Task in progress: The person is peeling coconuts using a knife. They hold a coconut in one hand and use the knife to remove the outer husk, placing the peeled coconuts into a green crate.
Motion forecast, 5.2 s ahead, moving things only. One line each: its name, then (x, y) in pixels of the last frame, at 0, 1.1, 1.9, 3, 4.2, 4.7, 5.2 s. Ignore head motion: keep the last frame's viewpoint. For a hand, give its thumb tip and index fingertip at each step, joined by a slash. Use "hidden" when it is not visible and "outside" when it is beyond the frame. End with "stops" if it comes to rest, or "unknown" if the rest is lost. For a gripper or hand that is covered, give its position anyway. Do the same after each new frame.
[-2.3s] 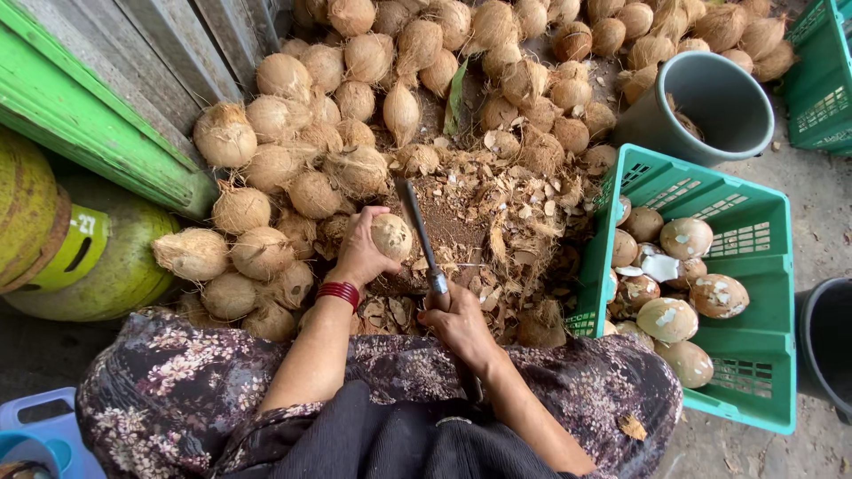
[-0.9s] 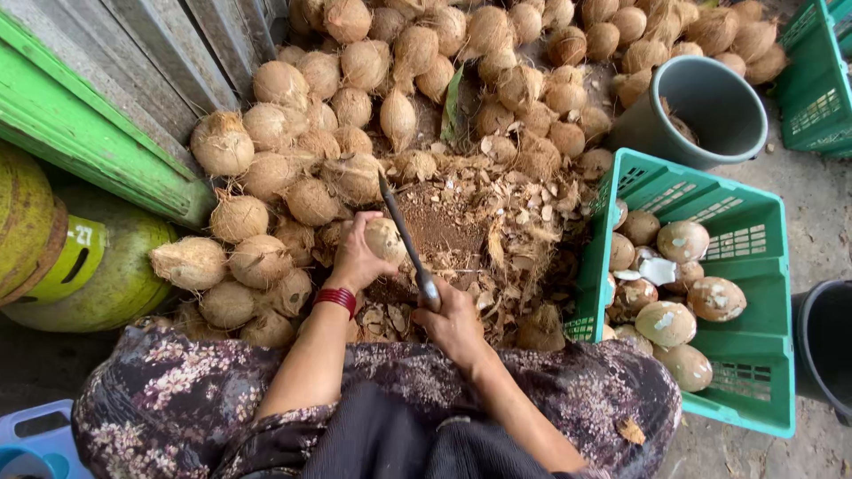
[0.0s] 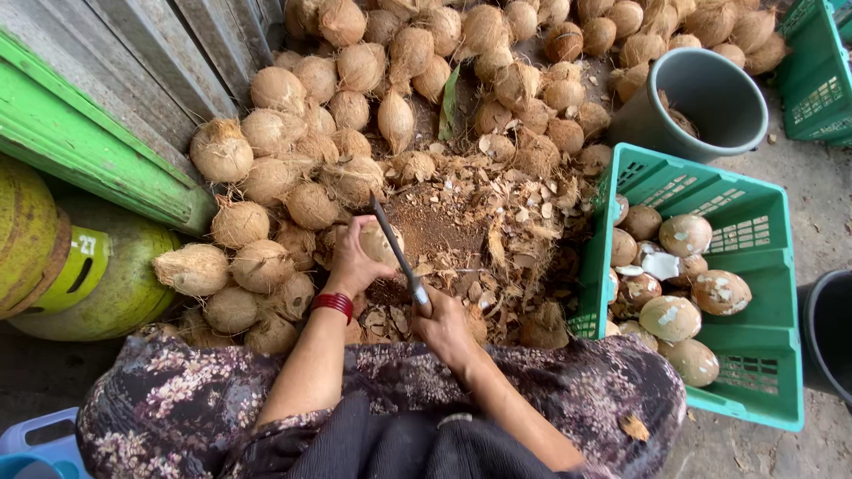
long dark-bladed knife: (407, 271) (420, 253) (414, 278) (433, 279) (407, 277) (409, 278) (415, 261)
right hand: (423, 317)/(417, 313) (427, 312)/(431, 311) (425, 323)/(421, 318) (438, 322)/(436, 311) (418, 323)/(413, 318) (422, 316)/(418, 305) (417, 318)/(417, 309)

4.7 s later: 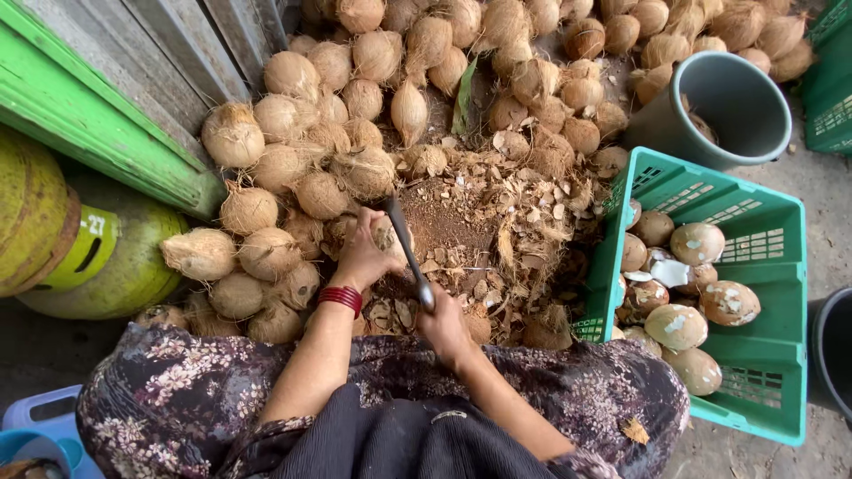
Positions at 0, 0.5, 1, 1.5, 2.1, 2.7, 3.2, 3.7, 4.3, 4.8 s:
long dark-bladed knife: (414, 266) (421, 250) (435, 261) (413, 263) (412, 259) (420, 267) (427, 268) stops
left hand: (408, 267)/(381, 217) (403, 261)/(380, 212) (404, 259)/(379, 214) (411, 249)/(386, 213) (407, 242)/(382, 211) (412, 261)/(390, 213) (405, 261)/(386, 216) stops

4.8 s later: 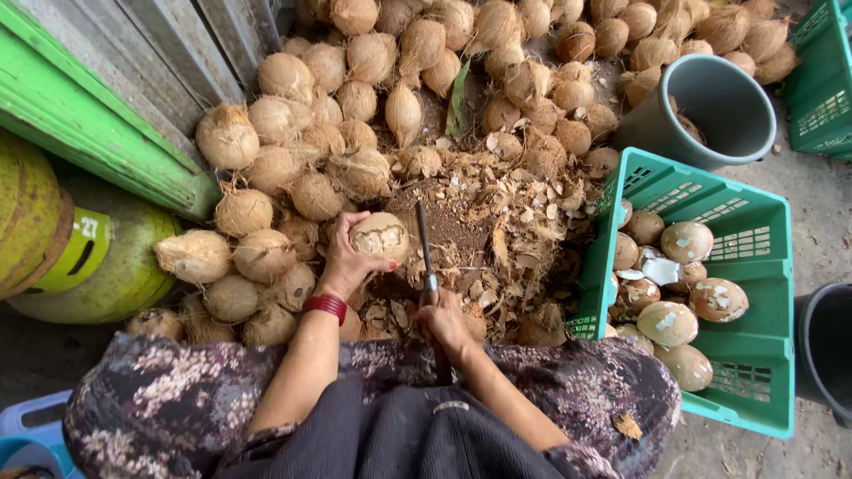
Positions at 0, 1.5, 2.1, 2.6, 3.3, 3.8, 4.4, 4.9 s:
long dark-bladed knife: (429, 270) (409, 274) (414, 268) (417, 270) (425, 269) (429, 265) (432, 265) (415, 267)

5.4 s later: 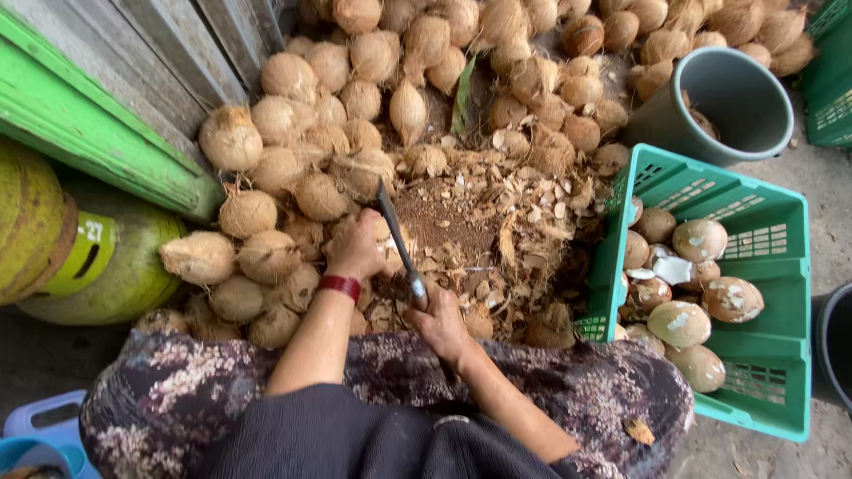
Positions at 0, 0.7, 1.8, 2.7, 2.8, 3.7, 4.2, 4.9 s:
long dark-bladed knife: (407, 263) (421, 254) (425, 269) (423, 256) (427, 271) (422, 252) (420, 263) (417, 266)
right hand: (418, 316)/(419, 311) (422, 306)/(429, 304) (415, 312)/(418, 306) (421, 306)/(425, 300) (418, 310)/(420, 304) (425, 300)/(426, 295) (421, 299)/(418, 286) (414, 306)/(419, 300)

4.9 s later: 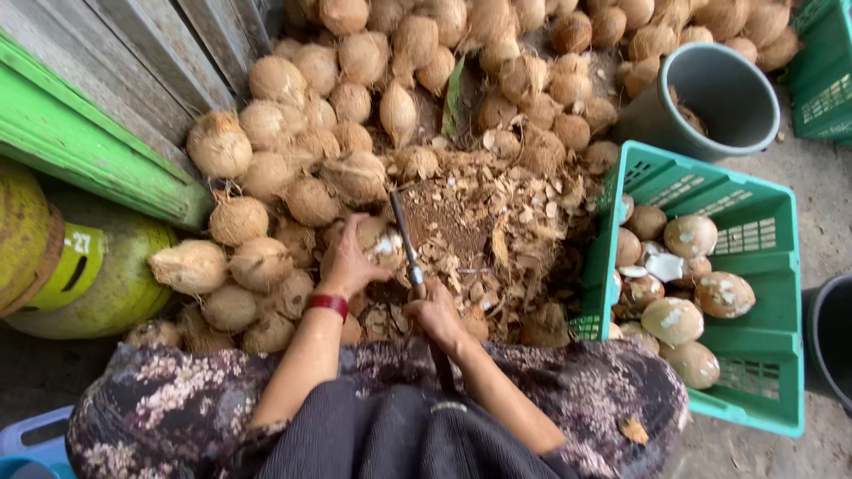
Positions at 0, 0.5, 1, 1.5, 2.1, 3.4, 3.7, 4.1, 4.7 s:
long dark-bladed knife: (413, 266) (422, 263) (416, 276) (417, 256) (413, 272) (427, 259) (438, 277) (418, 278) (433, 271)
right hand: (411, 307)/(415, 301) (418, 308)/(420, 303) (423, 318)/(421, 307) (423, 310)/(421, 301) (412, 310)/(417, 307) (430, 310)/(431, 304) (426, 310)/(431, 305) (414, 318)/(410, 307) (432, 315)/(433, 310)

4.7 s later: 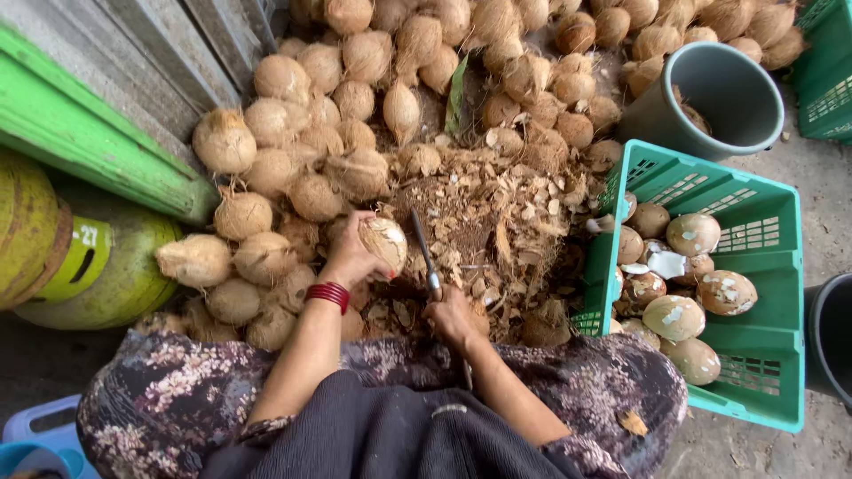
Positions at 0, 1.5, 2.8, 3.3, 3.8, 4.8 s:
long dark-bladed knife: (430, 270) (410, 258) (423, 259) (424, 266) (431, 261) (439, 266)
left hand: (391, 277)/(376, 222) (404, 262)/(360, 208) (392, 270)/(367, 208) (400, 262)/(364, 203) (408, 261)/(362, 204) (408, 266)/(370, 209)
right hand: (428, 313)/(430, 309) (417, 298)/(417, 294) (425, 301)/(426, 298) (417, 307)/(421, 303) (418, 302)/(419, 297) (423, 303)/(428, 297)

